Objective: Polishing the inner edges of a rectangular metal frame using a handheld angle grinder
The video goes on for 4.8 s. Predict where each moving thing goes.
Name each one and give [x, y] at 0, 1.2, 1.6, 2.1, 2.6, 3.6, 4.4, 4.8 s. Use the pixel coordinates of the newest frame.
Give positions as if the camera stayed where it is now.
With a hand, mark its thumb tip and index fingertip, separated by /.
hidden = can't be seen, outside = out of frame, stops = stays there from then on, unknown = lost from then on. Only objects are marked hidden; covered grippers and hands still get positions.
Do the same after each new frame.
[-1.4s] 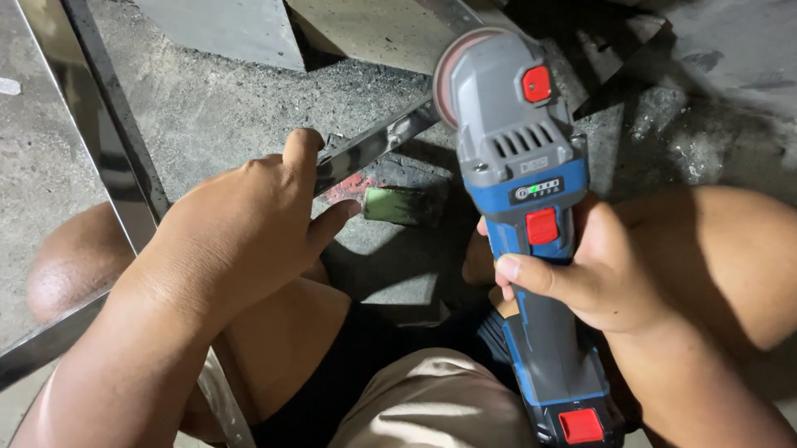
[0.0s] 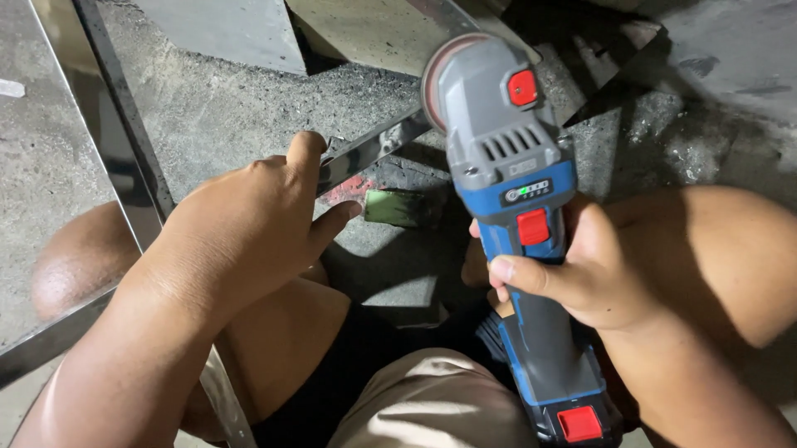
blue and gray cordless angle grinder: [526, 219] [525, 213] [532, 209] [517, 230] [526, 228] [527, 230] [564, 226] [575, 210]
left hand: [351, 209]/[295, 183] [352, 209]/[295, 185] [352, 211]/[297, 183] [352, 213]/[295, 186] [353, 210]/[295, 186] [353, 209]/[295, 183] [336, 193]/[297, 181] [336, 193]/[295, 178]
right hand: [494, 266]/[481, 233] [492, 258]/[482, 230] [496, 253]/[490, 227] [490, 279]/[475, 250] [495, 277]/[484, 244] [497, 276]/[485, 242] [565, 268]/[519, 228] [655, 180]/[532, 193]

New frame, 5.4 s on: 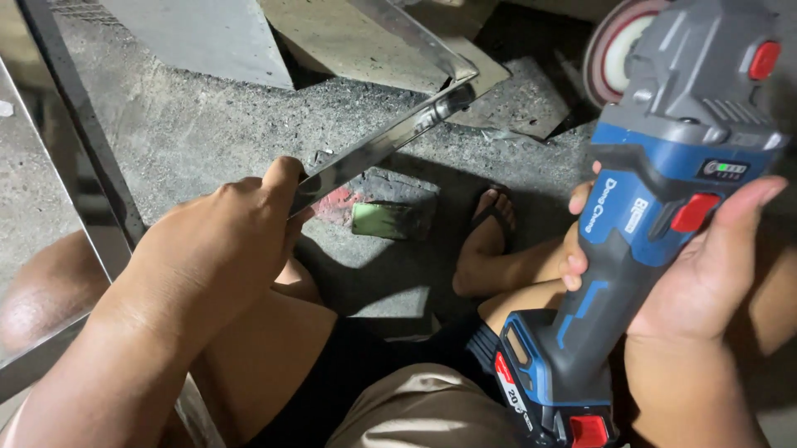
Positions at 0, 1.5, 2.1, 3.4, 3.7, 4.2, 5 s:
blue and gray cordless angle grinder: [654, 212] [505, 235] [497, 237] [494, 237] [486, 242] [504, 227] [497, 225]
left hand: [293, 214]/[272, 206] [289, 207]/[270, 205] [276, 211]/[269, 208] [285, 208]/[270, 204] [283, 211]/[271, 197] [298, 213]/[271, 198] [296, 211]/[273, 198]
right hand: [775, 194]/[593, 178] [552, 209]/[466, 245] [544, 214]/[460, 246] [540, 213]/[457, 235] [531, 218]/[454, 243] [551, 202]/[468, 216] [543, 196]/[463, 212]

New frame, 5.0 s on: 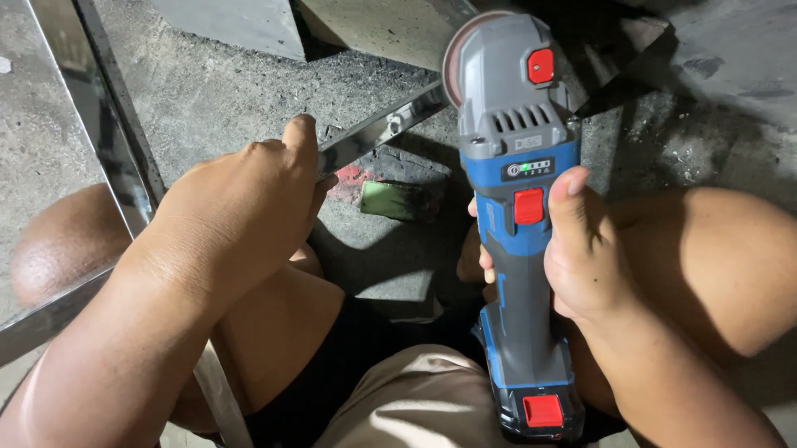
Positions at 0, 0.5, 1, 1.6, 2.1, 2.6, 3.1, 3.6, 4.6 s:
blue and gray cordless angle grinder: [522, 204] [545, 202] [586, 229] [532, 217] [504, 216] [500, 219] [511, 207] [518, 202] [499, 229]
left hand: [312, 181]/[288, 167] [309, 181]/[285, 166] [279, 179]/[286, 166] [272, 185]/[292, 169] stops
right hand: [577, 174]/[485, 190] [631, 172]/[486, 209] [553, 275]/[540, 213] [484, 234]/[491, 232] [463, 234]/[473, 245] [456, 241]/[469, 253] [466, 227]/[477, 236] [474, 220]/[487, 225] [459, 251]/[477, 277]

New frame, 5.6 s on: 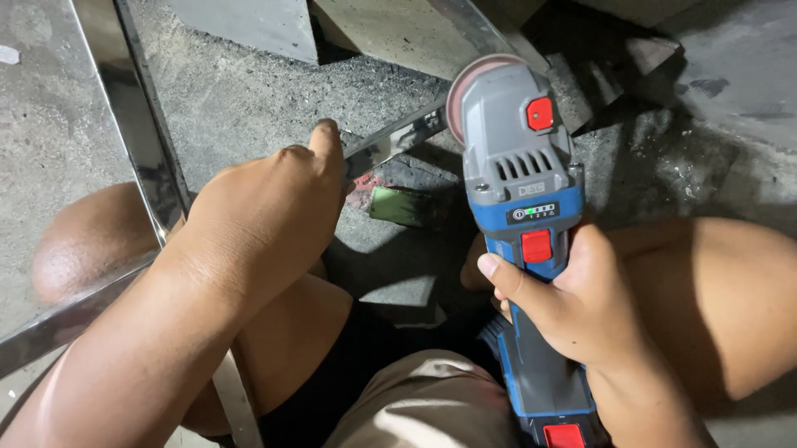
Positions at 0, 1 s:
blue and gray cordless angle grinder: [529, 240] [503, 260]
right hand: [488, 259]/[504, 271] [465, 285]/[483, 277]

